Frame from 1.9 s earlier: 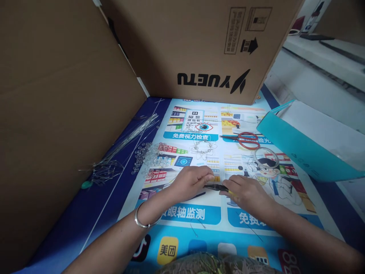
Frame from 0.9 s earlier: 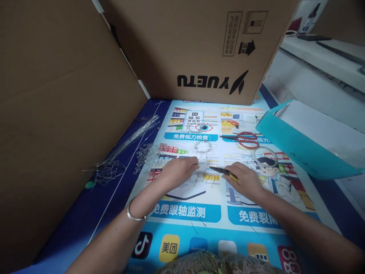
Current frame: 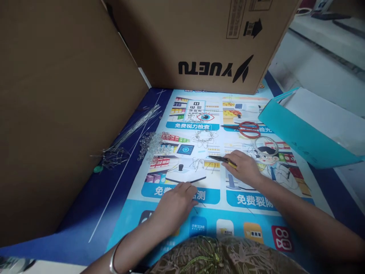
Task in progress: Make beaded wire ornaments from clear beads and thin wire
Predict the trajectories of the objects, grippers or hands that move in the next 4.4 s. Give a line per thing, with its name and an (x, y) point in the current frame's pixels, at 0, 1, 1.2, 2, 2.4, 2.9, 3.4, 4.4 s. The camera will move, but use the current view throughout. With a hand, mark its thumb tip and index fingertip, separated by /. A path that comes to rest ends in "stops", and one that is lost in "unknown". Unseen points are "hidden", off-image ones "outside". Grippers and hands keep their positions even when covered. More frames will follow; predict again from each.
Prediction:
left hand: (195, 201)/(196, 196) (210, 192)/(213, 182) (216, 191)/(217, 179) (211, 189)/(210, 178) (211, 190)/(213, 181) (211, 192)/(209, 182) (205, 192)/(204, 186) (200, 200)/(199, 201)

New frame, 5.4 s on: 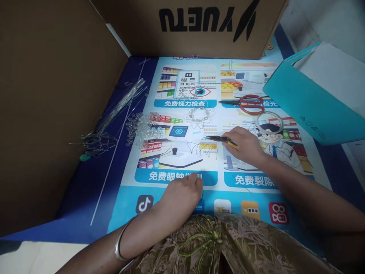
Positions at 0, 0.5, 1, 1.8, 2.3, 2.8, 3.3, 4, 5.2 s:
yellow-handled pliers: (223, 139) (223, 139) (223, 139) (233, 132) (229, 140) (228, 140) (230, 138) (226, 140) (224, 142)
short thin wire piece: (204, 190) (204, 190) (210, 174) (220, 146) (222, 146) (222, 148) (222, 142) (202, 132) (206, 133)
left hand: (188, 189)/(195, 186) (194, 177)/(193, 177) (200, 189)/(202, 192) (213, 160)/(215, 161) (219, 145)/(223, 146) (219, 145)/(221, 143) (217, 138)/(219, 141) (201, 128)/(205, 131) (203, 133)/(203, 134)
right hand: (226, 144)/(224, 136) (227, 143)/(224, 136) (226, 143)/(224, 135) (229, 139)/(228, 139) (226, 146)/(227, 147) (226, 148)/(226, 150) (226, 145)/(224, 146) (229, 146)/(228, 140) (227, 148)/(230, 140)

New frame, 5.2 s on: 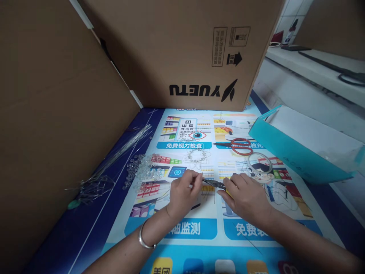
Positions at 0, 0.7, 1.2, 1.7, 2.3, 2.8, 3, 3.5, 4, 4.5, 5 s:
short thin wire piece: (202, 178) (204, 179) (200, 173) (199, 174) (202, 175) (205, 180) (203, 179) (203, 179) (204, 180) (206, 186) (203, 188)
left hand: (200, 177)/(199, 178) (201, 179)/(200, 180) (200, 172)/(199, 176) (199, 170)/(197, 175) (199, 170)/(198, 175) (204, 173)/(202, 177) (203, 173)/(201, 177) (203, 173)/(200, 176) (202, 173)/(201, 176) (205, 182)/(203, 183) (205, 180)/(201, 181)

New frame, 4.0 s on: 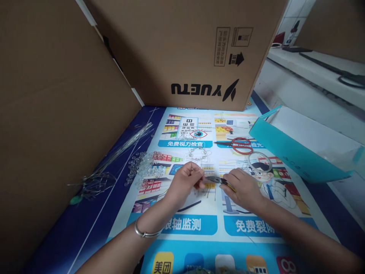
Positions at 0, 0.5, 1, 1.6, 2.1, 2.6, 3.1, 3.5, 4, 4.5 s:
short thin wire piece: (205, 177) (207, 183) (204, 185) (204, 186) (204, 186) (205, 184) (205, 181) (204, 182) (203, 178) (199, 170)
left hand: (204, 170)/(202, 174) (206, 179)/(204, 180) (206, 177)/(202, 178) (206, 177)/(201, 179) (206, 177)/(202, 180) (205, 178)/(203, 182) (205, 178)/(204, 181) (204, 179)/(204, 182) (201, 176)/(205, 176) (197, 169)/(196, 178)
right hand: (222, 186)/(224, 181) (223, 190)/(222, 182) (223, 191)/(226, 183) (225, 193)/(224, 184) (225, 192)/(225, 183) (222, 192)/(223, 185) (223, 190)/(221, 186) (222, 188)/(222, 190) (223, 186)/(221, 185) (223, 186)/(223, 180)

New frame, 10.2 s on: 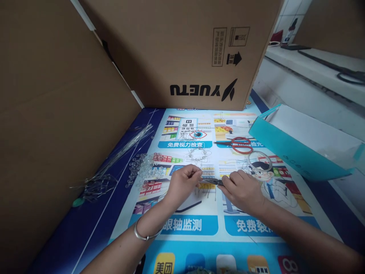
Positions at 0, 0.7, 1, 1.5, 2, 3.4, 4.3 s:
yellow-handled pliers: (218, 182) (219, 182) (219, 182) (221, 182) (221, 187) (216, 192) (216, 192)
short thin wire piece: (202, 177) (203, 177) (203, 177) (204, 178) (203, 181) (201, 187) (204, 184)
left hand: (202, 172)/(202, 175) (203, 173)/(202, 175) (202, 173)/(201, 175) (204, 173)/(203, 174) (201, 170)/(203, 173) (204, 178)/(205, 183) (205, 176)/(206, 179)
right hand: (222, 186)/(227, 184) (223, 186)/(227, 182) (223, 187)/(226, 181) (225, 186)/(227, 179) (224, 191)/(225, 183) (223, 195)/(222, 187) (218, 197)/(220, 189)

